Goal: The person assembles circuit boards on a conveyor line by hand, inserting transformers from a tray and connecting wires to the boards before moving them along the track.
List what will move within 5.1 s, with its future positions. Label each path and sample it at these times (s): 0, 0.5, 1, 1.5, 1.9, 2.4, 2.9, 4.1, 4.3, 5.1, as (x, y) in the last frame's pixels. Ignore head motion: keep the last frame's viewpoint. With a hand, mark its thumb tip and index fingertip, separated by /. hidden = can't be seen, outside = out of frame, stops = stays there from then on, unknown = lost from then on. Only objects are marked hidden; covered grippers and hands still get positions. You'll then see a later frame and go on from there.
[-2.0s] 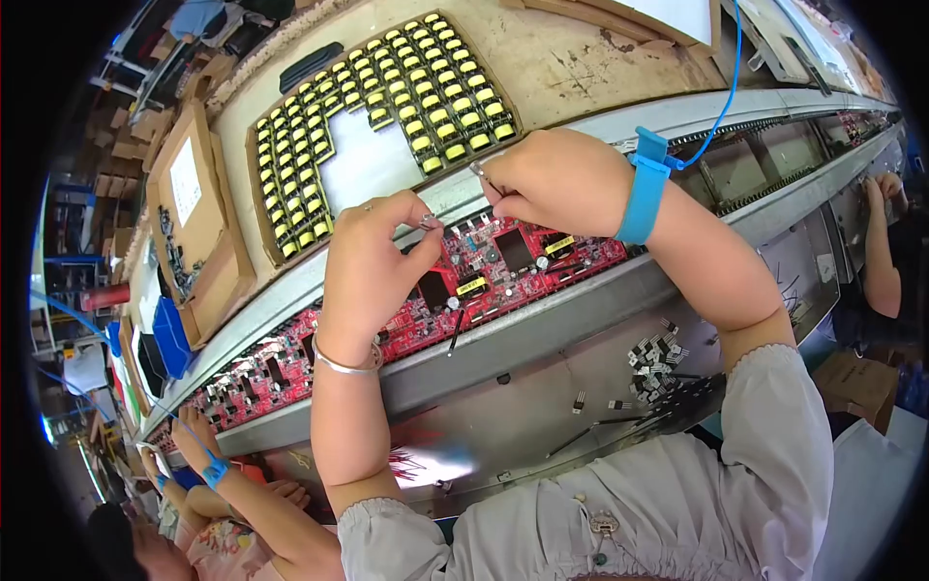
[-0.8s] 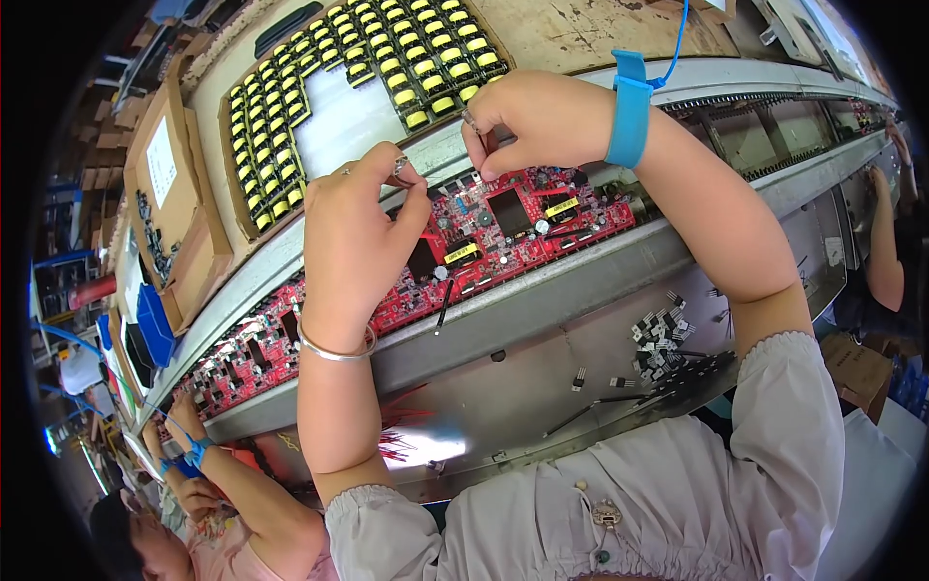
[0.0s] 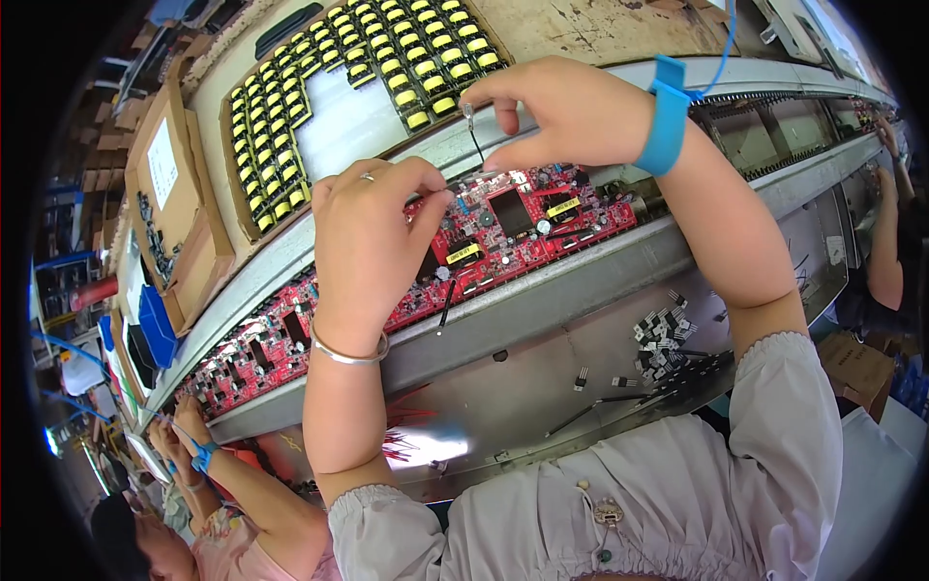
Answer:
red circuit board: (499, 235) (422, 308) (552, 233) (646, 182) (740, 149) (756, 137) stops
red circuit board: (276, 337) (276, 337) (276, 337) (387, 260) (381, 269) (439, 237) (568, 192) stops
red circuit board: (221, 378) (221, 378) (221, 378) (289, 322) (284, 335) (315, 320) (408, 287) stops
thin black wire with white plug: (475, 137) (619, 98) (773, 92) stops
left hand: (435, 198)/(426, 192) (291, 287)/(288, 275) (207, 493)/(213, 486) (265, 430)/(243, 408) (270, 425)/(241, 402) (302, 403)/(267, 368) (442, 390)/(447, 360) (612, 397)/(618, 387) (612, 398)/(617, 388) (609, 408)/(624, 391)
right hand: (497, 170)/(472, 119) (483, 283)/(426, 268) (464, 338)/(428, 306) (684, 249)/(655, 214) (773, 199)/(745, 159) (708, 377)/(691, 364) (587, 394)/(571, 389) (642, 216)/(631, 221) (640, 215)/(633, 220) (634, 223)/(624, 226)

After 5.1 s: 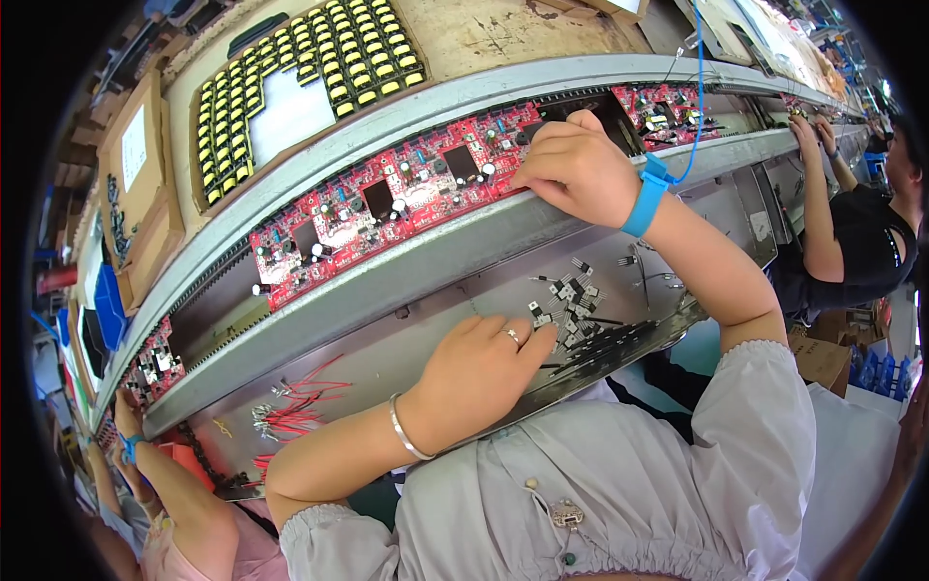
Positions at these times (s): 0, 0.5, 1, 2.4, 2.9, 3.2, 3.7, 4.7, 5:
left hand: (521, 363)/(533, 342) (404, 237)/(416, 224) (397, 221)/(410, 209) (421, 227)/(430, 214) (417, 228)/(429, 213) (481, 330)/(510, 311) (524, 367)/(531, 355) (511, 350)/(531, 329) (515, 356)/(532, 337)
right hand: (534, 183)/(523, 183) (559, 305)/(524, 277) (556, 341)/(525, 307) (560, 334)/(532, 310) (562, 311)/(541, 308) (556, 311)/(542, 305) (547, 182)/(531, 172) (519, 175)/(525, 169) (516, 181)/(524, 175)

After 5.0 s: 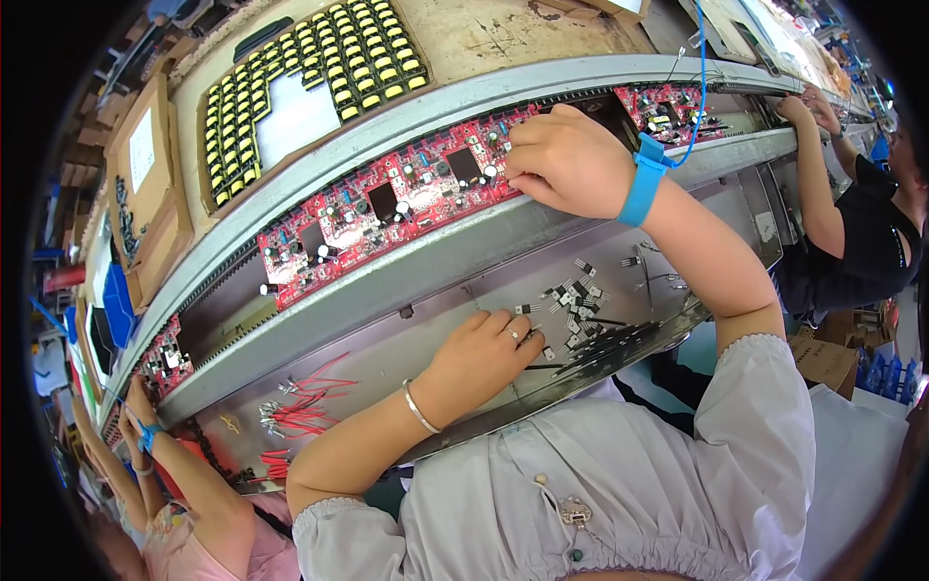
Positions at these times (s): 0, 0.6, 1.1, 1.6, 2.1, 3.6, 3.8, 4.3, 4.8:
left hand: (517, 356)/(534, 338) (525, 363)/(535, 349) (519, 354)/(529, 341) (508, 336)/(523, 320) (418, 210)/(422, 194) (443, 212)/(431, 207) (430, 213)/(435, 179) (444, 240)/(451, 205) (524, 379)/(537, 362)
right hand: (516, 183)/(524, 177) (546, 188)/(521, 177) (569, 263)/(549, 249) (569, 271)/(556, 264) (569, 293)/(551, 284) (564, 297)/(553, 287) (572, 300)/(561, 288) (611, 301)/(615, 291) (600, 293)/(601, 284)

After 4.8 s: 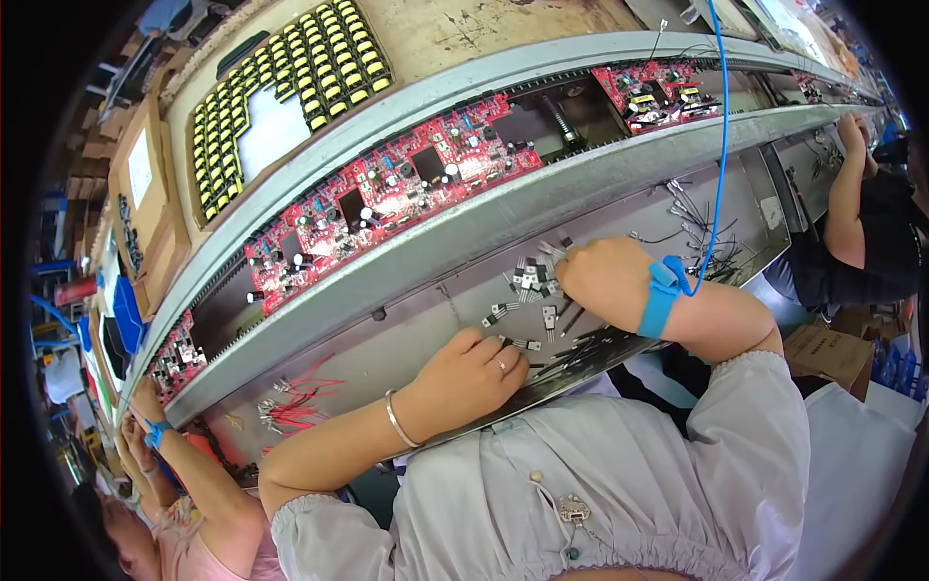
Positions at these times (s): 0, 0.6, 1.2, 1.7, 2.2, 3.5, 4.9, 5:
yellow and black transformer: hidden hidden hidden hidden (397, 95) (476, 161) (485, 188) (486, 187)
yellow and black transformer: hidden hidden hidden hidden (224, 138) (317, 226) (329, 261) (328, 262)
left hand: (504, 380)/(516, 363) (442, 348)/(453, 332) (253, 125)/(243, 119) (246, 105)/(239, 100) (224, 140)/(232, 131) (313, 232)/(326, 194) (340, 277)/(320, 244) (340, 277)/(320, 243)
right hand: (583, 292)/(583, 282) (559, 316)/(545, 297) (281, 100)/(286, 97) (273, 99)/(270, 85) (400, 106)/(370, 97) (490, 175)/(462, 156) (502, 189)/(475, 173) (503, 188)/(475, 173)

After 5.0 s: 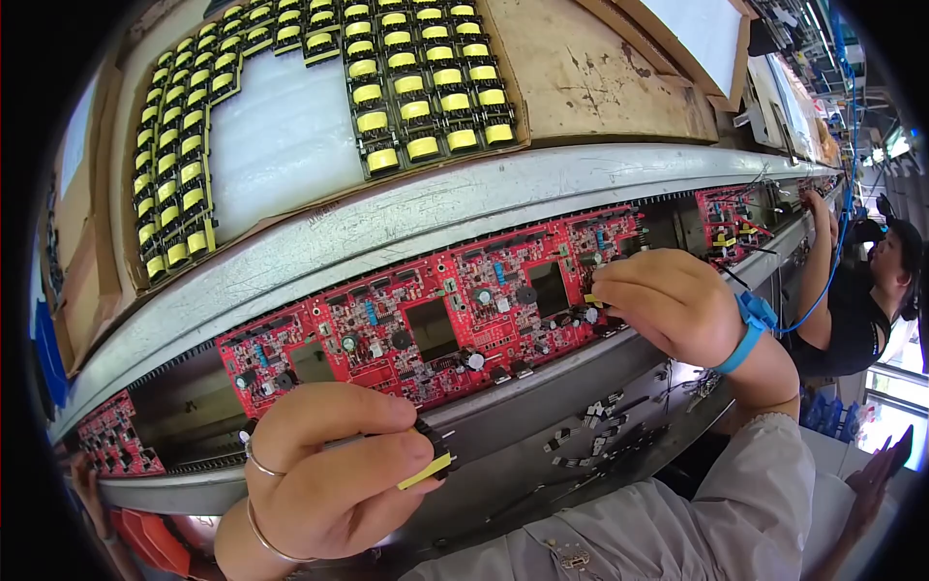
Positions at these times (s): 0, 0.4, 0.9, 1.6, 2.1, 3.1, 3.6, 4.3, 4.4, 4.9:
yellow and black transformer: (594, 298) (593, 295) (588, 295) (588, 256) stops
yellow and black transformer: (425, 460) (426, 458) (418, 455) (384, 326) (470, 288) (477, 281) (471, 309) stops
short black wire: hidden hidden hidden hidden hidden hidden hidden (678, 395) (686, 379) (628, 297)
short black wire: (557, 468) (557, 468) (557, 468) (557, 468) (557, 468) (557, 468) (557, 468) (571, 486) (564, 491) (408, 427)
left hand: (431, 467)/(421, 444) (436, 466)/(428, 442) (434, 468)/(420, 452) (415, 405)/(409, 322) (508, 335)/(538, 284) (519, 320)/(535, 294) (577, 480)/(597, 472) (560, 505)/(575, 494) (560, 510)/(575, 502) (445, 473)/(426, 438)
right hand: (620, 309)/(606, 288) (619, 306)/(599, 286) (622, 313)/(605, 293) (632, 292)/(622, 268) (733, 394)/(743, 383) (689, 401)/(692, 395) (657, 425)/(657, 415) (679, 405)/(676, 397) (672, 402)/(672, 391) (626, 304)/(625, 294)

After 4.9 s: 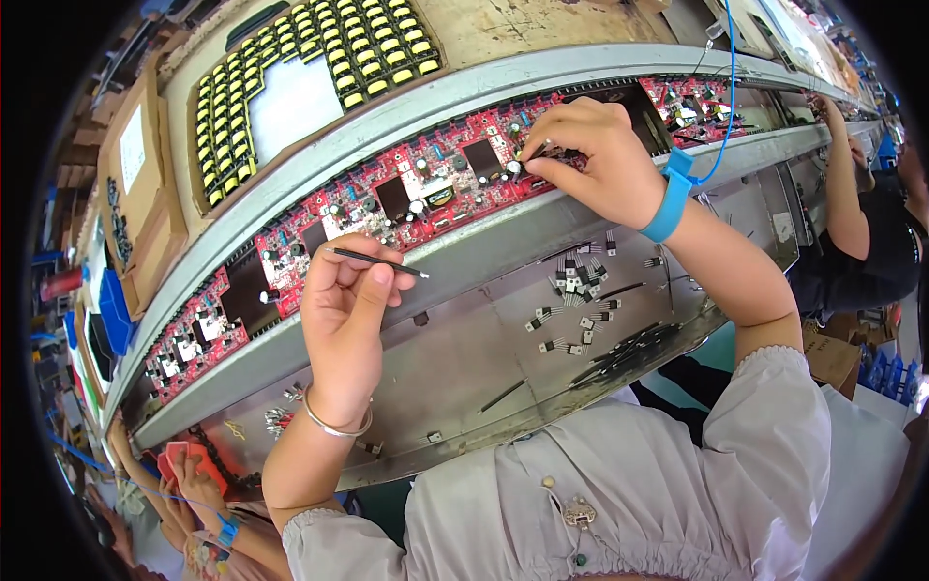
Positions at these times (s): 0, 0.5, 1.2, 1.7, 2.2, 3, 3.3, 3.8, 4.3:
short black wire: (534, 157) (536, 173) (495, 173) (495, 173) (495, 173) (495, 173) hidden hidden hidden
short black wire: (377, 261) (377, 230) (393, 222) (384, 217) hidden hidden hidden hidden hidden
left hand: (382, 266)/(372, 242) (386, 234)/(377, 222) (409, 225)/(400, 219) (398, 225)/(391, 216) (380, 225)/(388, 214) (392, 227)/(406, 216) (387, 265)/(402, 229) outside outside
right hand: (539, 165)/(535, 157) (540, 185)/(544, 171) (608, 234)/(603, 205) (613, 237)/(607, 218) (627, 239)/(622, 224) (622, 250)/(620, 240) (614, 264)/(608, 254) (568, 364)/(559, 368) (547, 389)/(542, 380)

